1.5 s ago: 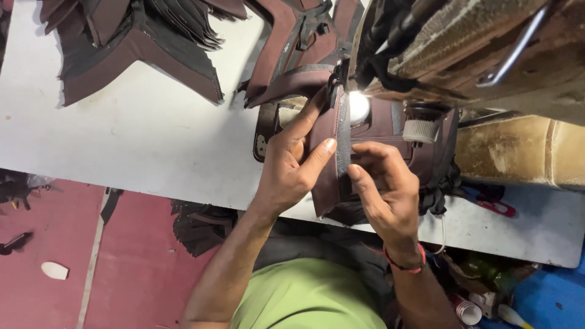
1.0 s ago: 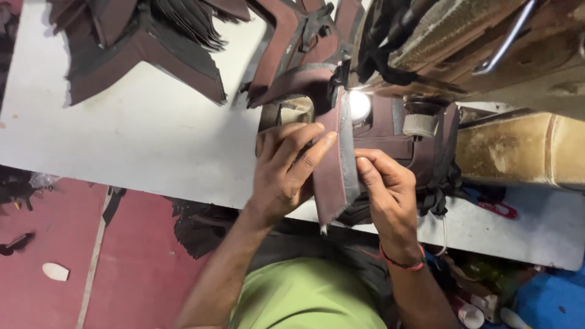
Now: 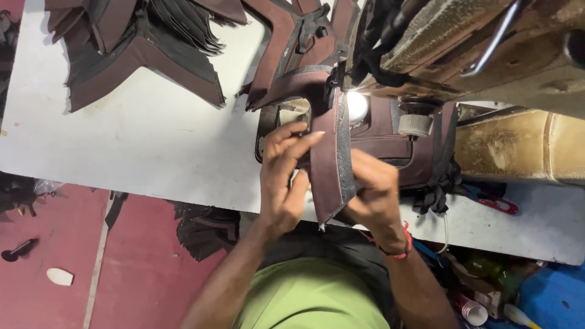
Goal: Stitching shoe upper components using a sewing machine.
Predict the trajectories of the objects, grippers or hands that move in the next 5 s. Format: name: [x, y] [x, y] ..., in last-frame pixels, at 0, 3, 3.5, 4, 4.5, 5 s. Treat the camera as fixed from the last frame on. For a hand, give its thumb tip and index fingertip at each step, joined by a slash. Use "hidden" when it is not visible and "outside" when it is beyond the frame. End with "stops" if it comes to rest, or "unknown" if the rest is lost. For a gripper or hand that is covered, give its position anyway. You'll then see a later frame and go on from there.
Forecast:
brown V-shaped shoe upper piece: [324, 114] [321, 90] [317, 82] [323, 87] [312, 82] [312, 81]
left hand: [305, 170]/[317, 137] [325, 122]/[322, 101] [321, 129]/[312, 99] [323, 155]/[317, 117] [309, 163]/[307, 125] [307, 148]/[306, 113]

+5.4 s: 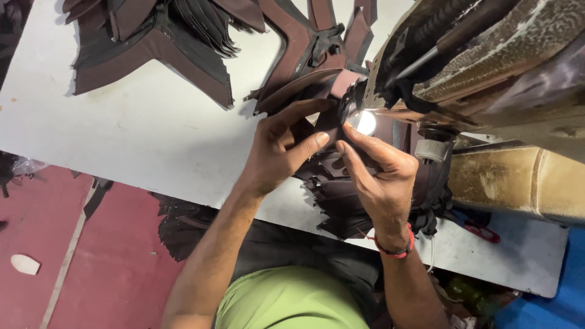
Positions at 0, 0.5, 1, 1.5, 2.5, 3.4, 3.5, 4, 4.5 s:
brown V-shaped shoe upper piece: hidden [402, 165] [402, 165] [332, 186] [319, 178] [326, 139] [329, 132] [331, 107] [335, 93]
left hand: [324, 139]/[329, 107] [327, 124]/[336, 85] [340, 168]/[339, 155] [329, 170]/[319, 141] [321, 202]/[319, 176] [313, 167]/[314, 150] [315, 163]/[316, 146] [321, 140]/[326, 119] [320, 122]/[327, 97]
right hand: [343, 147]/[349, 124] [405, 167]/[421, 160] [414, 176]/[438, 160] [342, 177]/[358, 145] [340, 144]/[349, 121] [332, 164]/[343, 127] [326, 178]/[342, 136] [334, 163]/[333, 141] [344, 145]/[337, 127]

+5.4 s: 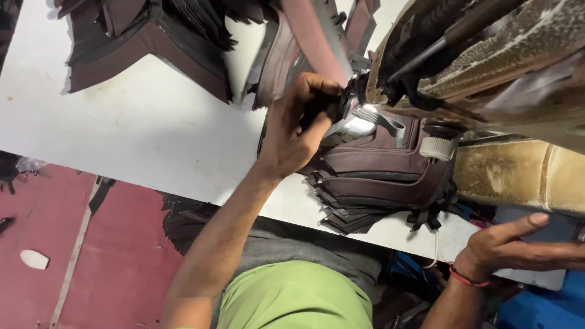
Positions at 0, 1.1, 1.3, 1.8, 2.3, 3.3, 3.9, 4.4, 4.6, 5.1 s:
brown V-shaped shoe upper piece: [335, 84] [324, 92] [330, 90] [335, 76] [332, 73] [303, 39] stops
brown V-shaped shoe upper piece: hidden hidden hidden hidden [407, 167] [330, 182] [321, 179] [317, 174] [319, 161] [325, 135]
left hand: [324, 116]/[330, 94] [328, 123]/[325, 105] [320, 146]/[313, 118] [311, 175]/[300, 150] [311, 157]/[304, 136] [316, 138]/[307, 122] [331, 122]/[314, 85] [316, 193]/[311, 159] [313, 188]/[310, 159] [313, 163]/[310, 144]
right hand: [530, 228]/outside [338, 136]/[346, 115] [337, 134]/[346, 115] [342, 141]/[350, 121] [414, 175]/[436, 162] [313, 200]/[329, 181] [334, 149]/[344, 122] [334, 142]/[342, 120] stops

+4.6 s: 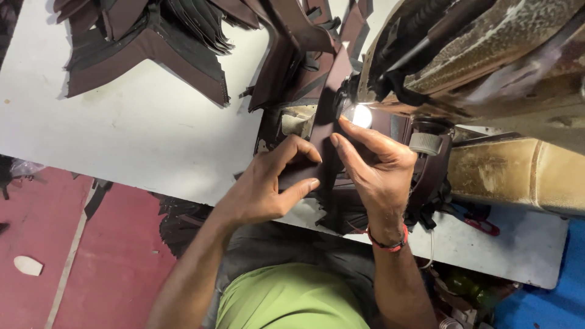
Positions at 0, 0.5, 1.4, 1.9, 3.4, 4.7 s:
brown V-shaped shoe upper piece: [320, 160] [325, 134] [333, 90] [320, 97] [323, 108] [324, 93]
left hand: [315, 185]/[311, 157] [315, 160]/[312, 142] [319, 114]/[322, 89] [326, 114]/[318, 103] [325, 124]/[321, 105] [314, 149]/[305, 135]
right hand: [336, 139]/[344, 118] [334, 142]/[342, 118] [340, 140]/[336, 122] [553, 225]/[565, 231] [333, 141]/[341, 120] [413, 179]/[433, 167]

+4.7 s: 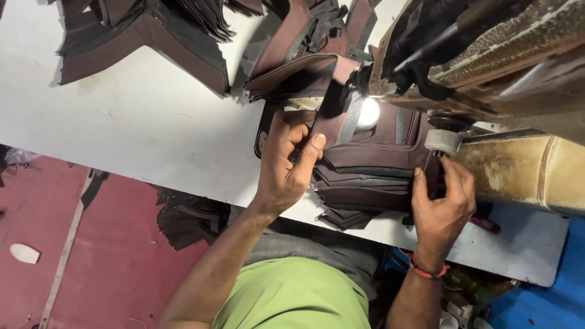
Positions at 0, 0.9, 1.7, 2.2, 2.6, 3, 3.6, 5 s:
brown V-shaped shoe upper piece: [335, 80] [316, 65] [316, 65] [316, 65] [316, 65] hidden hidden hidden
brown V-shaped shoe upper piece: [409, 157] [330, 174] [321, 172] [327, 150] [330, 127] [332, 106] [341, 82] [333, 86]
left hand: [321, 139]/[312, 125] [330, 127]/[319, 107] [325, 183]/[319, 151] [316, 177]/[315, 152] [317, 155]/[316, 130] [320, 132]/[322, 108] [327, 106]/[329, 81] [329, 113]/[326, 100]
right hand: [420, 172]/[441, 160] [321, 178]/[339, 147] [343, 132]/[352, 109] [341, 134]/[349, 112] [323, 160]/[341, 121] [333, 157]/[335, 139] [353, 135]/[345, 116] [539, 226]/outside

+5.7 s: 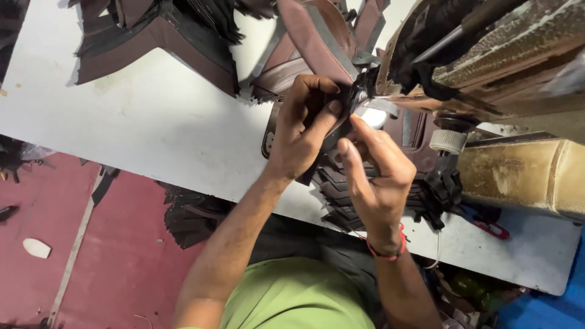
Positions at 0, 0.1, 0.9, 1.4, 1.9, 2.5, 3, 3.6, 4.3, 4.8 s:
brown V-shaped shoe upper piece: [338, 90] [335, 90] [342, 70] [347, 58] [345, 59] [337, 47] [337, 47] [337, 47] [337, 47] hidden
brown V-shaped shoe upper piece: hidden hidden hidden [411, 160] [413, 162] [332, 178] [329, 177] [320, 169] [334, 129] [340, 109]
left hand: [336, 107]/[331, 94] [335, 110]/[331, 95] [321, 173]/[310, 146] [320, 158]/[311, 139] [322, 140]/[314, 130] [311, 126]/[318, 99] [336, 116]/[326, 89] [321, 190]/[312, 129] [323, 158]/[323, 134] [328, 130]/[333, 106]
right hand: [343, 144]/[353, 117] [346, 139]/[356, 114] [344, 133]/[354, 113] [421, 126]/[450, 135] [429, 127]/[453, 124] [320, 191]/[334, 164] [347, 151]/[365, 121] [343, 138]/[351, 115] [338, 149]/[349, 120] [334, 153]/[339, 134]

